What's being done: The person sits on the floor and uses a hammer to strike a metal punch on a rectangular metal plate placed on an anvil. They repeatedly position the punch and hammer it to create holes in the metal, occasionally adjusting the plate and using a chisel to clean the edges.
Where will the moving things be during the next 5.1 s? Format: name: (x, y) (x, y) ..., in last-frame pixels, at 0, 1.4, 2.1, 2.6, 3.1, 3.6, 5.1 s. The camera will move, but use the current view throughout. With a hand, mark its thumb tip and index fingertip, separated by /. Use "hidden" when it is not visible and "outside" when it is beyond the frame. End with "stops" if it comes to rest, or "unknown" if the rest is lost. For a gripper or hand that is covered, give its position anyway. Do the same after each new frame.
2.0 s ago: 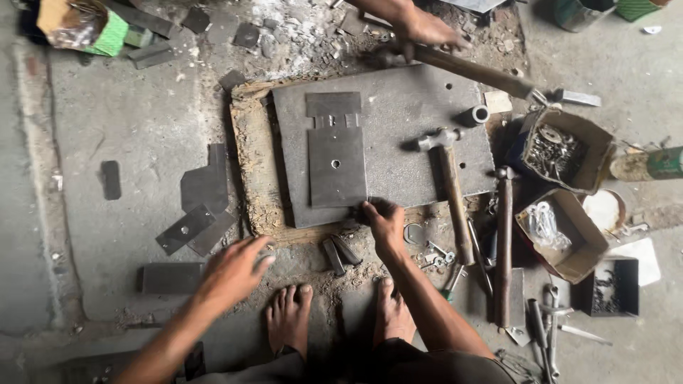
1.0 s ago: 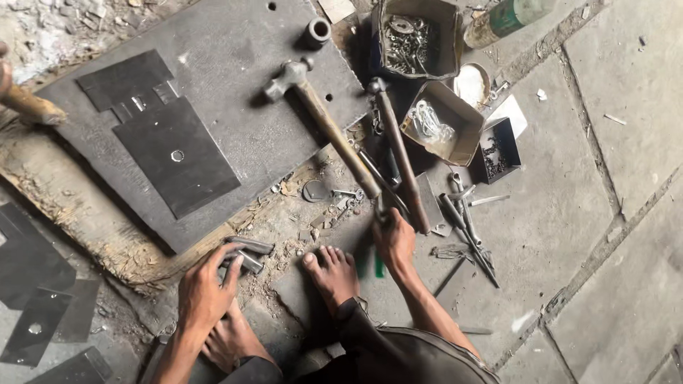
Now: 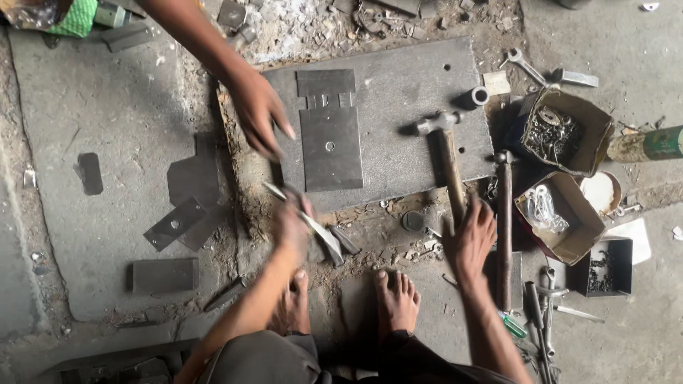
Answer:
ball-peen hammer with light wooden handle: (451, 171) (450, 210) (436, 214) (435, 214) (436, 216) (546, 202) (441, 221)
long pointed steel punch: (302, 215) (210, 199) (273, 183) (280, 180) (284, 181) (352, 165) (303, 124)
left hand: (294, 185)/(303, 199) (211, 195)/(206, 192) (272, 180)/(246, 171) (279, 175)/(272, 172) (286, 176)/(279, 174) (344, 163)/(351, 158) (312, 145)/(313, 140)
right hand: (453, 214)/(469, 202) (446, 213)/(432, 213) (436, 221)/(422, 219) (435, 220)/(424, 221) (435, 221)/(425, 223) (492, 256)/(493, 229) (437, 235)/(432, 225)

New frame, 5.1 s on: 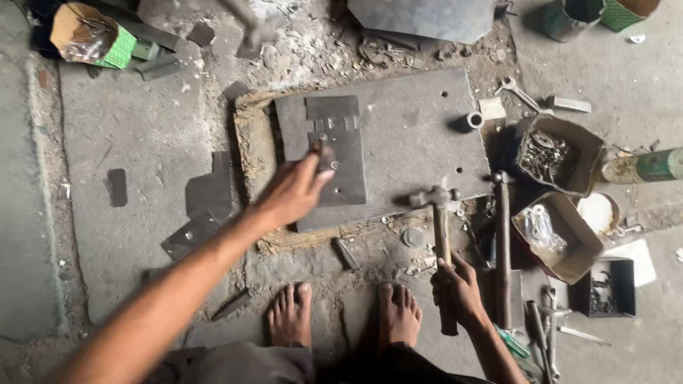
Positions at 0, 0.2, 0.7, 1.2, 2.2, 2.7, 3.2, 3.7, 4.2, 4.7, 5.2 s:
rectangular notched metal plate with holes: (339, 150) (339, 150) (321, 145) (320, 188) (329, 200) (329, 200) (329, 200) (329, 200) (329, 200) (299, 173) (311, 158)
ball-peen hammer with light wooden handle: (443, 251) (445, 242) (441, 240) (441, 240) (443, 242) (445, 247) (549, 258) (424, 222) (423, 224) (454, 246) (454, 246)
long pointed steel punch: (321, 155) (281, 188) (292, 204) (290, 251) (284, 201) (288, 194) (351, 177) (352, 187) (344, 190) (355, 208) (410, 246)
left hand: (328, 173)/(329, 169) (270, 208)/(273, 200) (308, 205)/(305, 213) (306, 254)/(306, 262) (279, 199)/(258, 192) (289, 190)/(265, 180) (341, 175)/(350, 169) (342, 182)/(347, 179) (335, 186)/(341, 186) (323, 186)/(328, 181) (292, 209)/(294, 184)
right hand: (439, 264)/(435, 254) (438, 251)/(443, 228) (356, 200)/(358, 199) (367, 248)/(365, 252) (436, 263)/(450, 239) (435, 256)/(435, 232) (477, 245)/(475, 234) (443, 255)/(444, 235) (433, 257)/(435, 230) (424, 244)/(425, 208) (411, 260)/(403, 264)

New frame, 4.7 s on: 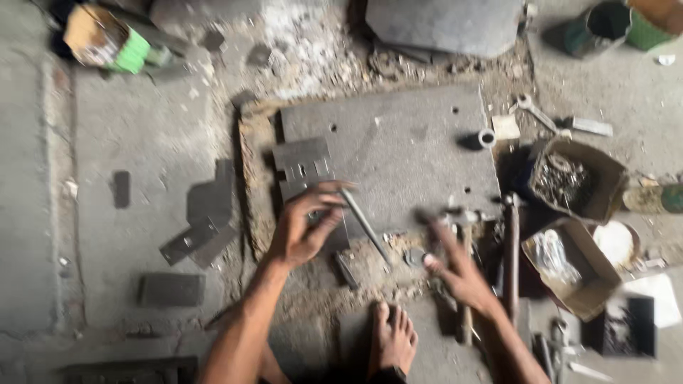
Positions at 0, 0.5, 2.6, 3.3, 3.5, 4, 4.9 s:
rectangular notched metal plate with holes: (311, 190) (323, 169) (345, 172) (334, 165) stops
long pointed steel punch: (365, 225) (418, 260) hidden (401, 192) (417, 189) (361, 191) (364, 193)
left hand: (333, 202)/(339, 196) (301, 218)/(305, 194) (354, 219)/(318, 182) (362, 216)/(324, 168) (348, 230)/(317, 176) (355, 220)/(325, 172) (357, 219)/(329, 173)
right hand: (433, 262)/(436, 225) (419, 275)/(411, 278) (319, 188)/(303, 171) (442, 197)/(438, 192) (458, 188)/(450, 187) (381, 184)/(378, 185) (382, 186)/(381, 187)

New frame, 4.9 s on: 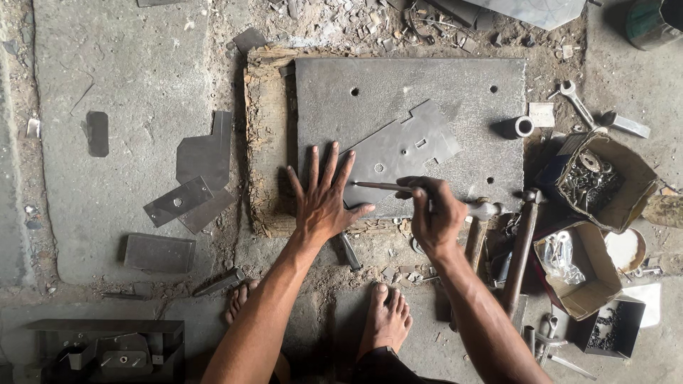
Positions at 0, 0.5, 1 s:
right hand: (418, 184)/(415, 184) (403, 199)/(392, 194) (459, 226)/(435, 226)

